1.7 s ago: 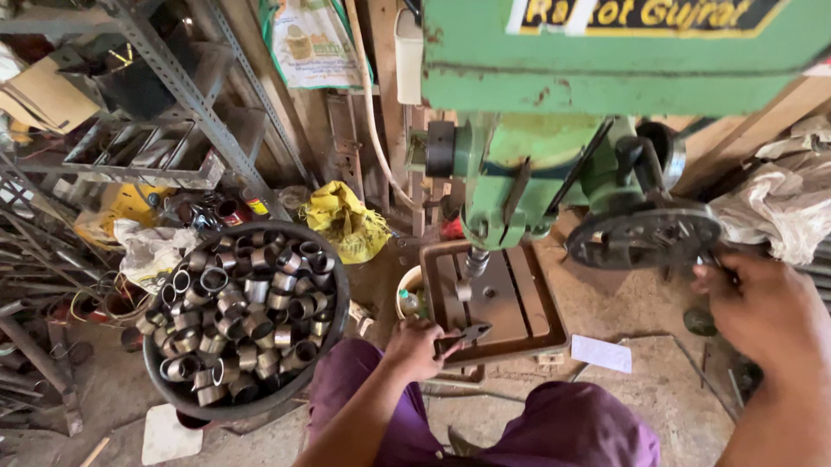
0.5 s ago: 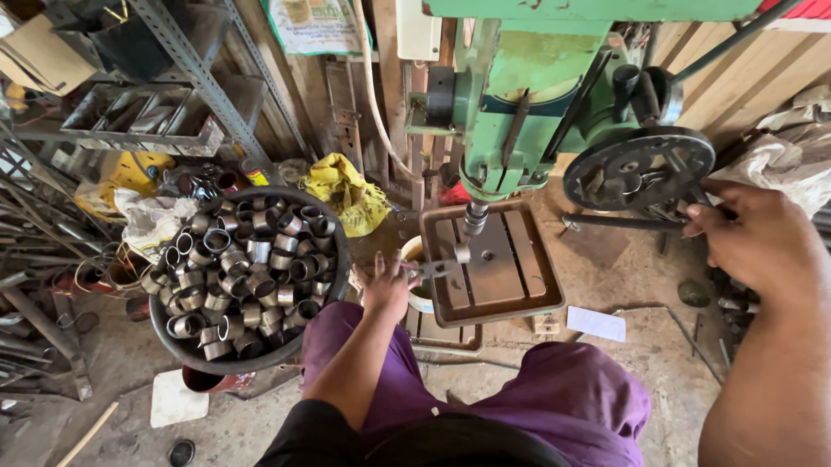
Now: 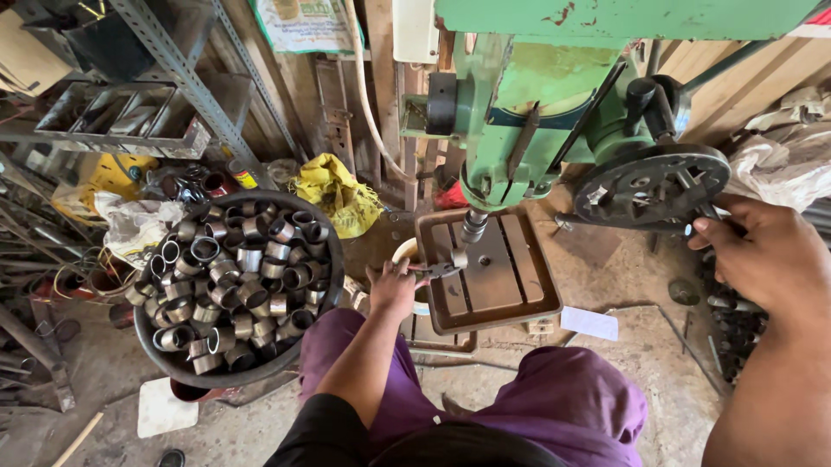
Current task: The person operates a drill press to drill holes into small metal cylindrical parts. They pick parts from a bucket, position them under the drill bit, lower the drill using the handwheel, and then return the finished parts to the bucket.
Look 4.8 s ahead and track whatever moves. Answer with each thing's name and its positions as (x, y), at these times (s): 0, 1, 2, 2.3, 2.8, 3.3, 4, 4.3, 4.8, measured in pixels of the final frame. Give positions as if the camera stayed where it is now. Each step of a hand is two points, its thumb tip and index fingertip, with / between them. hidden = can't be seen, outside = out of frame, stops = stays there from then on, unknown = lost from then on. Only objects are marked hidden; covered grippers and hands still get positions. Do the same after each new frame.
spoked drill press feed handle: (699, 198) (705, 204) (696, 202) (690, 199) (686, 199) (683, 201) (661, 212) (676, 209) (666, 215)
right hand: (700, 225)/(699, 212) (702, 226)/(698, 228) (693, 227)/(691, 232) (692, 228)/(688, 230) (685, 229)/(685, 234) (683, 231)/(684, 230) (648, 231)/(638, 231) (675, 234)/(664, 236) (647, 239)/(648, 245)

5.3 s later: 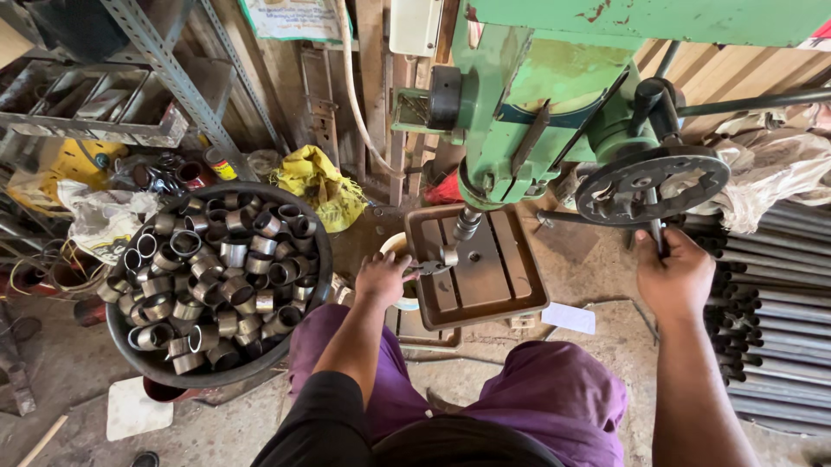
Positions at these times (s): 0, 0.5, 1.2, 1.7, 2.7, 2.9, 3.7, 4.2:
spoked drill press feed handle: (653, 211) (647, 210) (646, 204) (639, 201) (665, 123) (667, 136) (681, 197) (682, 197)
right hand: (640, 232)/(646, 248) (635, 229)/(642, 238) (637, 221)/(640, 238) (629, 218)/(621, 230) (770, 75)/(683, 47) (818, 71)/(699, 53) (670, 232)/(672, 217) (676, 220)/(684, 237)

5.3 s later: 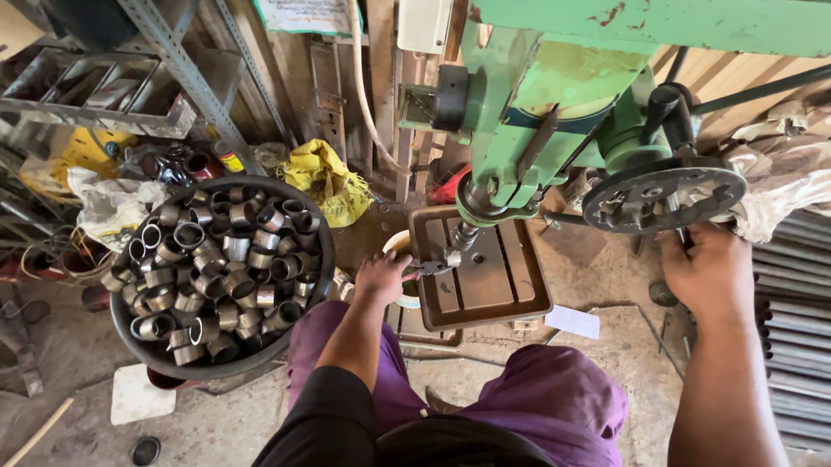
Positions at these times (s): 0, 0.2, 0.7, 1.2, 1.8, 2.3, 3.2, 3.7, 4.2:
red-handled pliers: (428, 269) (428, 269) (427, 268) (424, 272) (427, 273) (420, 289) (426, 269) (398, 266) (377, 276)
short steel sleeve: (452, 257) (451, 257) (450, 258) (449, 260) (453, 260) (453, 280) (456, 251) (418, 237) (394, 268)
spoked drill press feed handle: (677, 211) (672, 211) (666, 212) (680, 195) (643, 206) (676, 215) (669, 198) stops
left hand: (414, 276)/(409, 258) (415, 277)/(408, 262) (415, 276)/(407, 260) (413, 279)/(405, 265) (417, 281)/(411, 269) (397, 302)/(408, 286) (411, 280)/(401, 267) (379, 294)/(380, 284) (380, 281)/(361, 281)
right hand: (664, 231)/(674, 235) (661, 227)/(669, 223) (655, 226)/(662, 222) (719, 244)/(736, 251) (758, 256)/(800, 252) (668, 246)/(684, 227) (660, 234)/(671, 227) (658, 239)/(667, 231) (660, 243)/(671, 237)

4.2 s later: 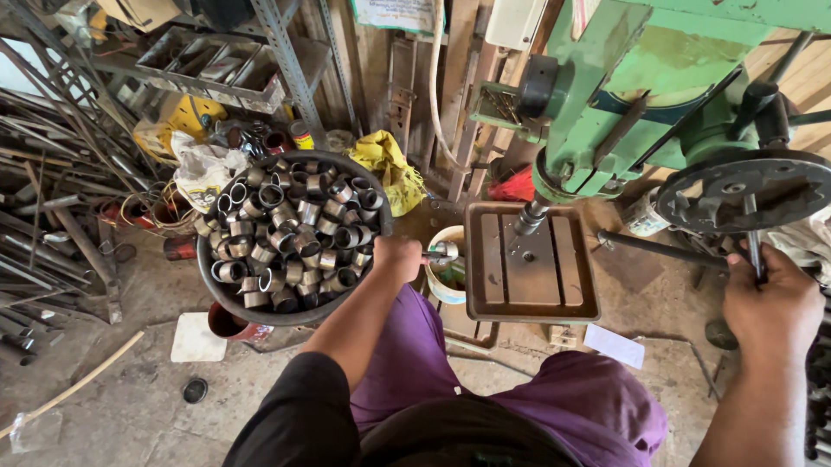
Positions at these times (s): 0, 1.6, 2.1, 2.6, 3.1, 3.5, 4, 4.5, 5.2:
red-handled pliers: (427, 257) (303, 195) (311, 186) (320, 177) (445, 263) (505, 298) (514, 307) stops
short steel sleeve: hidden hidden hidden (341, 171) (483, 244) (548, 277) (572, 277) (560, 293) (555, 290)
spoked drill press feed handle: (752, 221) (730, 234) (741, 235) (757, 231) (819, 228) stops
left hand: (429, 261)/(411, 259) (308, 206)/(297, 185) (319, 191)/(315, 171) (305, 185)/(304, 183) (425, 281)/(434, 281) (477, 328)/(495, 313) (465, 329)/(493, 316) (468, 314)/(484, 306) (469, 318)/(494, 308)
right hand: (735, 263)/(749, 258) (737, 269)/(736, 262) (743, 265)/(741, 265) (735, 267)/(743, 263) (662, 295)/(676, 281) (541, 296)/(546, 273) (594, 265)/(573, 267) (570, 269)/(566, 285) (557, 287)/(553, 272)

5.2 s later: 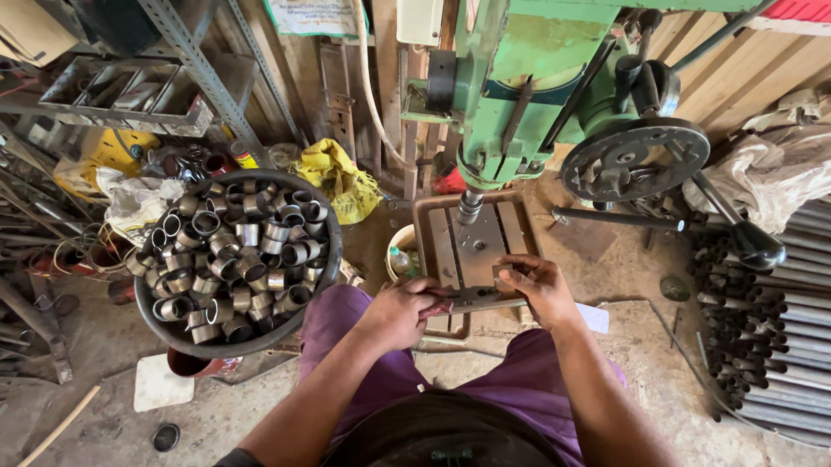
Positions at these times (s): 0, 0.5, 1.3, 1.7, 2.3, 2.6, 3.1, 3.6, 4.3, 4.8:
red-handled pliers: (465, 297) (460, 295) (460, 295) (438, 275) (434, 259) stops
short steel sleeve: (504, 276) (497, 274) (492, 274) (466, 260) (456, 246) stops
spoked drill press feed handle: (702, 184) (702, 184) (702, 184) (702, 184) (707, 198) (688, 201) (685, 198) (679, 195) (657, 200) (656, 200)
left hand: (424, 317)/(447, 303) (424, 319)/(442, 304) (420, 319)/(439, 299) (418, 288)/(417, 263) (421, 265)/(414, 253) stops
right hand: (505, 273)/(501, 259) (503, 292)/(503, 261) (500, 273)/(497, 274) (529, 268)/(529, 251) (729, 219)/(733, 209) (688, 227)/(685, 216) (690, 221)/(680, 211) (679, 222)/(675, 210) (650, 224)/(659, 216) (647, 224)/(658, 217)

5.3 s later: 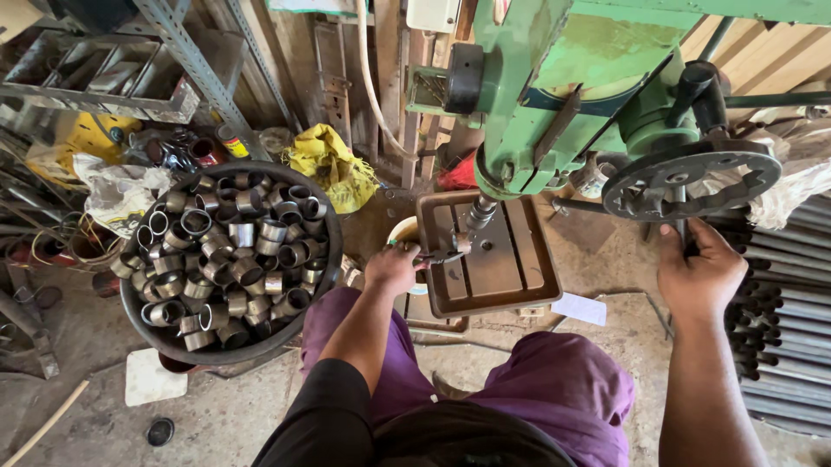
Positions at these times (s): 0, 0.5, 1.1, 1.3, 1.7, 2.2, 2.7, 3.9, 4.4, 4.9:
spoked drill press feed handle: (680, 205) (679, 206) (678, 205) (677, 205) (676, 205) (669, 208) (666, 194) (699, 211) (696, 206) (684, 207)
right hand: (669, 231)/(678, 224) (668, 232)/(678, 223) (666, 229)/(672, 227) (663, 228)/(665, 231) (661, 225)/(662, 234) (687, 210)/(668, 212) (722, 150)/(704, 136) (683, 238)/(694, 244) (682, 232)/(701, 239) (674, 228)/(684, 234)

